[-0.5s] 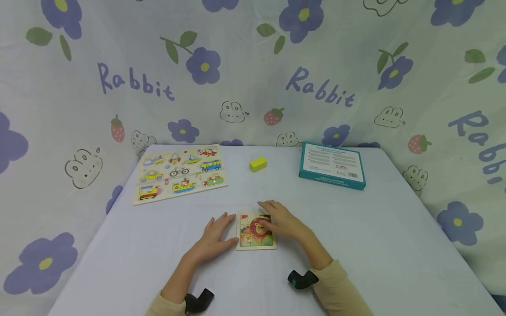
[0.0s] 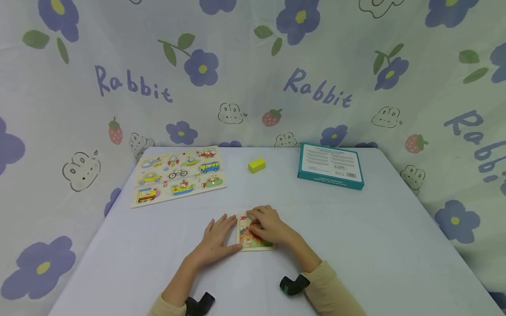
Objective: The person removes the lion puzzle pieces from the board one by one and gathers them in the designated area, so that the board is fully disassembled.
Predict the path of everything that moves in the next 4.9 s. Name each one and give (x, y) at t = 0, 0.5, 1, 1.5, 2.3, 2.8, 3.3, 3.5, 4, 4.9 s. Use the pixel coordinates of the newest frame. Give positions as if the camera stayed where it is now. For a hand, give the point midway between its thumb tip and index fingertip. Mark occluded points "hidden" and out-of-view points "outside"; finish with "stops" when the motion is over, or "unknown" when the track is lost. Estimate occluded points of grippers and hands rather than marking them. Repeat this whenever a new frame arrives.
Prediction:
cream jigsaw piece with red logo: (245, 219) (245, 219) (245, 219) (245, 219) (245, 220) (244, 221) (245, 221) (245, 221) (246, 220) (265, 210)
right hand: (242, 223) (236, 225) (235, 225) (235, 224) (235, 223) (235, 224) (236, 224) (236, 223) (238, 220) (260, 207)

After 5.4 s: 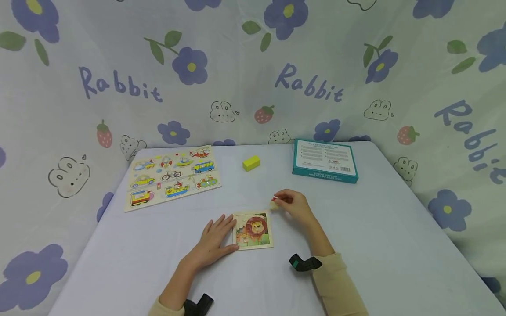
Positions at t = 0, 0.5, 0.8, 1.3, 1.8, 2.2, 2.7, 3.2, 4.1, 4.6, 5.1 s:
right hand: (270, 200) (275, 203) (274, 203) (273, 205) (272, 207) (272, 207) (272, 207) (270, 204) (241, 221) stops

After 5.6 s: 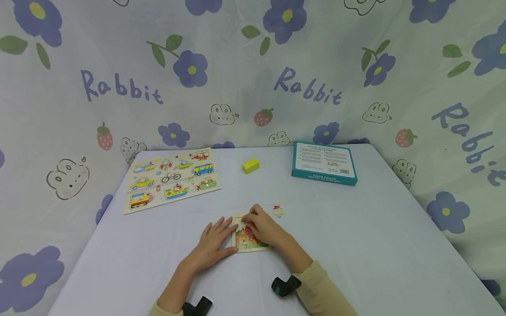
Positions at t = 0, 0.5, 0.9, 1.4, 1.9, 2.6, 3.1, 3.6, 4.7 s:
cream jigsaw piece with red mane: (247, 223) (248, 222) (249, 222) (252, 220) (261, 213) (284, 206) (288, 207) (291, 207) hidden
right hand: (239, 225) (239, 225) (239, 225) (243, 223) (253, 215) (279, 204) (285, 205) (288, 207) (278, 210)

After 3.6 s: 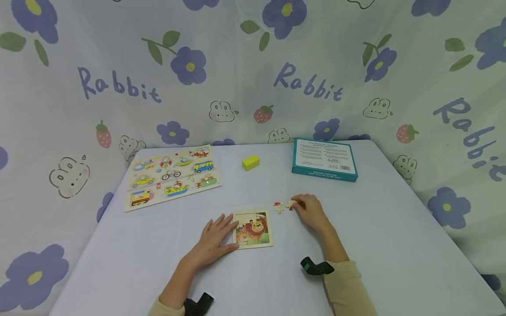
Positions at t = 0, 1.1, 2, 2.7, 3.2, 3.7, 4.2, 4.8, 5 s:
dark green and red corner jigsaw piece: (262, 217) (262, 217) (262, 217) (261, 219) (262, 219) (265, 215) (283, 205) (303, 201) (305, 204)
right hand: (288, 204) (279, 207) (251, 225) (253, 225) (253, 225) (257, 218) (275, 205) (296, 200) (301, 201)

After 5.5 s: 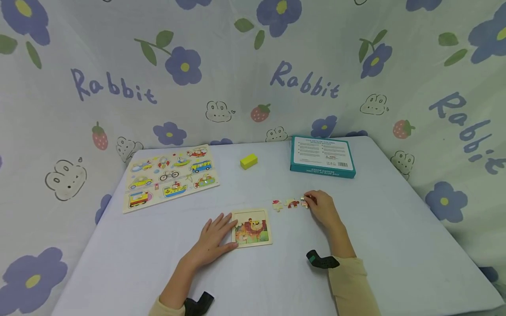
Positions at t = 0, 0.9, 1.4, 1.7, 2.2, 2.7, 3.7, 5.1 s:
green and orange edge jigsaw piece: (240, 228) (240, 228) (240, 228) (240, 228) (240, 228) (240, 228) (244, 226) (263, 222)
right hand: (301, 199) (302, 200) (298, 197) (280, 202) (247, 222) (236, 229) (236, 230) (258, 221)

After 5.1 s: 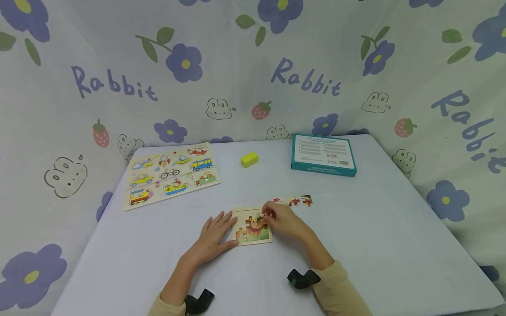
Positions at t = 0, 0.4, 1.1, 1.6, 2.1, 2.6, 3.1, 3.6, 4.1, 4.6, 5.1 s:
green and orange edge jigsaw piece: (263, 220) (273, 220) (281, 217) stops
right hand: (258, 219) (269, 220) (277, 217) (279, 217) (277, 220) (276, 219) (253, 221) (245, 222) stops

